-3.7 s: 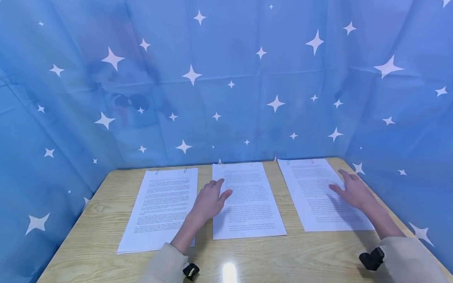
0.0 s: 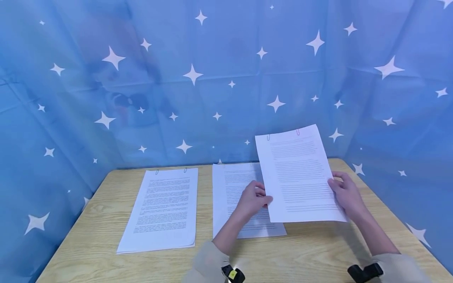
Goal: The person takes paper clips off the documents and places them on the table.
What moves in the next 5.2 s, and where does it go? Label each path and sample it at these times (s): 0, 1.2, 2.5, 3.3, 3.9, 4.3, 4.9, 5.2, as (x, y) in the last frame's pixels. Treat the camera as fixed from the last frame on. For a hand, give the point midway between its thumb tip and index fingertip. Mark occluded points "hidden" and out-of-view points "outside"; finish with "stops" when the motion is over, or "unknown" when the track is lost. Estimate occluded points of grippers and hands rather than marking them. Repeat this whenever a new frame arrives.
stack of printed white pages: (297, 174) (250, 179) (230, 183) (233, 188) stops
pink paper clip: (298, 132) (262, 130) (245, 134) (254, 140) (255, 144) (257, 145) (260, 142) (270, 138)
green paper clip: (268, 138) (231, 131) (211, 135) (216, 139) (218, 141) (219, 143) (219, 143) (216, 141)
left hand: (275, 194) (222, 194) (208, 186) stops
right hand: (336, 176) (285, 183) (272, 176) (274, 142) (264, 141) (265, 142) (269, 138) (278, 134)

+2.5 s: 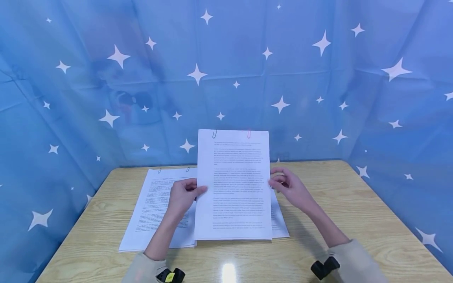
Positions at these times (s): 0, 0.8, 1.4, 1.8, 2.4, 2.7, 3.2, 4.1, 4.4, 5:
stack of printed white pages: (234, 184) (237, 189) (237, 191) (237, 192) (237, 194) (235, 192) (233, 189) stops
pink paper clip: (249, 134) (258, 141) (260, 144) (261, 145) (264, 142) (274, 138) (284, 141) (294, 169) (296, 181) (296, 196)
green paper clip: (214, 134) (220, 139) (222, 141) (222, 143) (223, 143) (219, 141) (217, 139) stops
right hand: (276, 177) (278, 143) (268, 142) (269, 143) (273, 139) (282, 135) (292, 137) (301, 167) (301, 178) (301, 196)

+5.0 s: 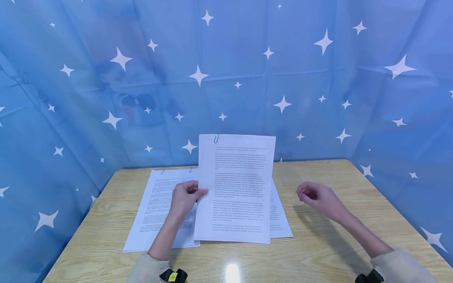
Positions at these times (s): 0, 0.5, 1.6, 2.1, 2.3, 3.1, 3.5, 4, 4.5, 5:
pink paper clip: (299, 196) (296, 212) (294, 223) stops
green paper clip: (216, 139) (217, 139) (216, 139) (217, 139) (217, 140) (219, 141) (220, 141) (221, 141) (223, 142) (225, 143)
right hand: (304, 196) (301, 211) (299, 220) (300, 206) (300, 196) (287, 165) (276, 157) (260, 151) (242, 145) (232, 141)

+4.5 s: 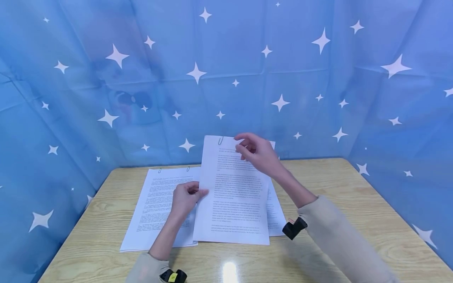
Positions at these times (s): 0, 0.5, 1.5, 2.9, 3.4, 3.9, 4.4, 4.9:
green paper clip: (221, 141) (222, 142) (226, 139) (261, 154) (270, 165) (278, 176) (288, 187) (293, 201)
right hand: (240, 144) (230, 139) (233, 137) (269, 152) (277, 162) (286, 174) (295, 186) (298, 199)

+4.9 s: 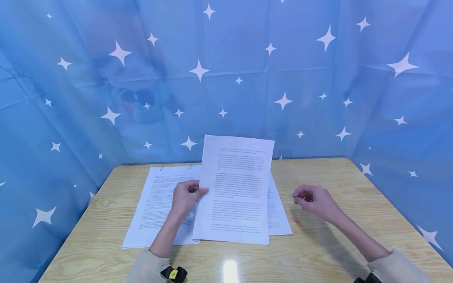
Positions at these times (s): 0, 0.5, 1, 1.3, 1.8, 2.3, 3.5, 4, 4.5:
stack of printed white pages: (235, 189) (235, 189) (235, 189) (234, 190) (234, 189) (235, 190) (242, 185) (254, 182) (270, 181)
green paper clip: (295, 200) (298, 213) (299, 218) stops
left hand: (212, 188) (212, 188) (212, 188) (212, 188) (211, 188) (212, 188) (218, 188) (230, 188) (245, 187)
right hand: (301, 199) (304, 213) (303, 217) (303, 213) (299, 194) (287, 181) (279, 183) (292, 176) (307, 171)

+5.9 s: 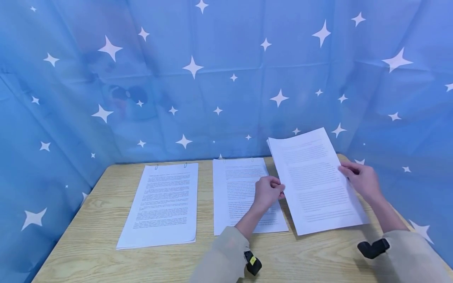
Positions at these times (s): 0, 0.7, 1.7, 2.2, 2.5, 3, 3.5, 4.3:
stack of printed white pages: (314, 182) (321, 187) (324, 191) stops
left hand: (289, 186) (296, 190) (301, 194) (303, 193) (298, 190) (290, 190) (278, 190) (244, 186)
right hand: (346, 166) (351, 172) (355, 179) (359, 181) (358, 179) (346, 171) (326, 168) (295, 176)

